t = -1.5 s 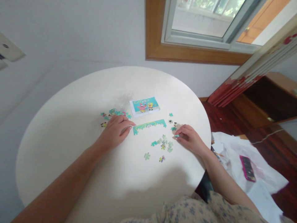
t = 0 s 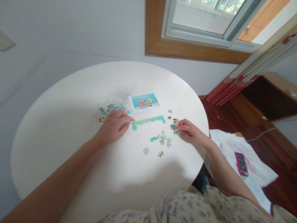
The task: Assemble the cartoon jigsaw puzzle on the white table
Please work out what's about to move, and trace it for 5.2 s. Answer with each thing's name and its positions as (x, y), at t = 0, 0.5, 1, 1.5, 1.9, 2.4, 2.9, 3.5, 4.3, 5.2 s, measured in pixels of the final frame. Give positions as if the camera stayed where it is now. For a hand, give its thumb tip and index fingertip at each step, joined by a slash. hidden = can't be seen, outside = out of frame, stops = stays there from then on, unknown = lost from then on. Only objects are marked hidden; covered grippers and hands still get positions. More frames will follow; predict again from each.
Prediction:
teal jigsaw edge piece: (170, 111) (170, 111) (170, 111) (170, 111) (170, 111) (170, 111) (170, 111) (172, 111) (168, 119) (165, 124)
right hand: (180, 133)/(173, 130) (175, 133)/(174, 132) (177, 133)/(172, 132) (176, 132)/(171, 131) (158, 141)/(154, 137) (156, 145)/(155, 142) (173, 112)/(171, 110) (173, 113)/(172, 112) (172, 121)/(169, 119) (168, 126)/(168, 123)

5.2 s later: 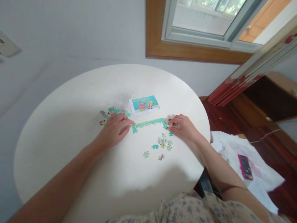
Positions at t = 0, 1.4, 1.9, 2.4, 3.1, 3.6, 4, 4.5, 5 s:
right hand: (169, 129)/(168, 126) (169, 130)/(166, 129) (169, 130)/(167, 129) (169, 130)/(167, 130) (170, 130)/(167, 131) (171, 130)/(167, 129) (176, 122)/(171, 120) (177, 130)/(173, 126) (174, 135)/(173, 133)

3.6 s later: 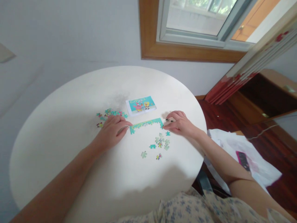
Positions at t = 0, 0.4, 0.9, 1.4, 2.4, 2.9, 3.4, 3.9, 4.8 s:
teal jigsaw piece: (168, 133) (168, 133) (168, 133) (167, 135) (165, 138) stops
teal jigsaw piece: hidden (170, 127) (171, 127) (170, 129) (167, 132) (166, 128) (166, 127) (165, 131) (171, 125)
right hand: (168, 129)/(164, 129) (173, 121)/(168, 120) (174, 130)/(170, 126) (171, 134)/(170, 133) (170, 135)/(167, 133) (169, 129)/(168, 130) (171, 129)/(167, 128) (170, 128)/(168, 130) (170, 136)/(168, 134)

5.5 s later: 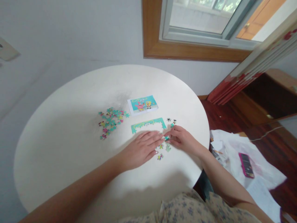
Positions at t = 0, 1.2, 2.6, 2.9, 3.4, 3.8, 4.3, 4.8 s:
teal jigsaw piece: (167, 138) (167, 132) stops
right hand: (168, 141)/(165, 137) (170, 135)/(169, 129) (169, 135)/(167, 131) (170, 135)/(168, 130) (171, 137)/(168, 130) (171, 135)/(167, 131) stops

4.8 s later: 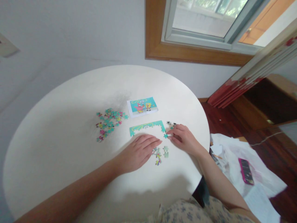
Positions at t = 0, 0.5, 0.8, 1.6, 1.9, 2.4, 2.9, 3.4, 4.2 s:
left hand: (152, 152)/(161, 143) (141, 141)/(148, 141) (139, 143)/(144, 142) (138, 144)/(143, 143) (138, 144)/(143, 144) (138, 144)/(143, 144) (139, 144)/(143, 144) (124, 131)/(134, 131) (140, 144)/(147, 141)
right hand: (171, 138)/(167, 135) (170, 138)/(167, 135) (170, 140)/(167, 137) (173, 136)/(167, 136) (173, 136)/(166, 136) (171, 140)/(165, 136) (170, 139)/(165, 136) (171, 140)/(167, 138) (162, 140)/(163, 137)

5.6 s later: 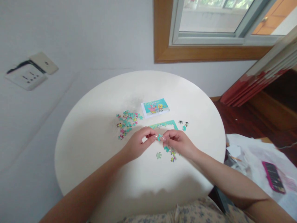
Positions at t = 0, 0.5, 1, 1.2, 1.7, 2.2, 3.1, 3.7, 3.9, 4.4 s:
teal jigsaw piece: (159, 138) (147, 137) (148, 138) (149, 139) (155, 147) (157, 149) stops
teal jigsaw piece: (184, 128) (184, 128) (184, 128) (184, 128) (184, 128) (184, 128) (185, 129) (186, 129) (190, 127) (159, 138)
left hand: (156, 137)/(156, 139) (144, 134)/(143, 135) (146, 136)/(145, 138) (147, 137)/(146, 139) (155, 144)/(153, 146) (154, 146)/(155, 145) (155, 145)/(156, 145) (153, 141)/(154, 140) (153, 140)/(154, 140) (156, 137)/(155, 140)
right hand: (161, 139)/(163, 144) (165, 137)/(162, 140) (179, 122)/(175, 124) (184, 122)/(181, 122) (169, 152)/(164, 147) (169, 150)/(164, 148) (183, 130)/(180, 129) (186, 131)/(186, 129) (188, 130)/(190, 130) (160, 137)/(163, 137)

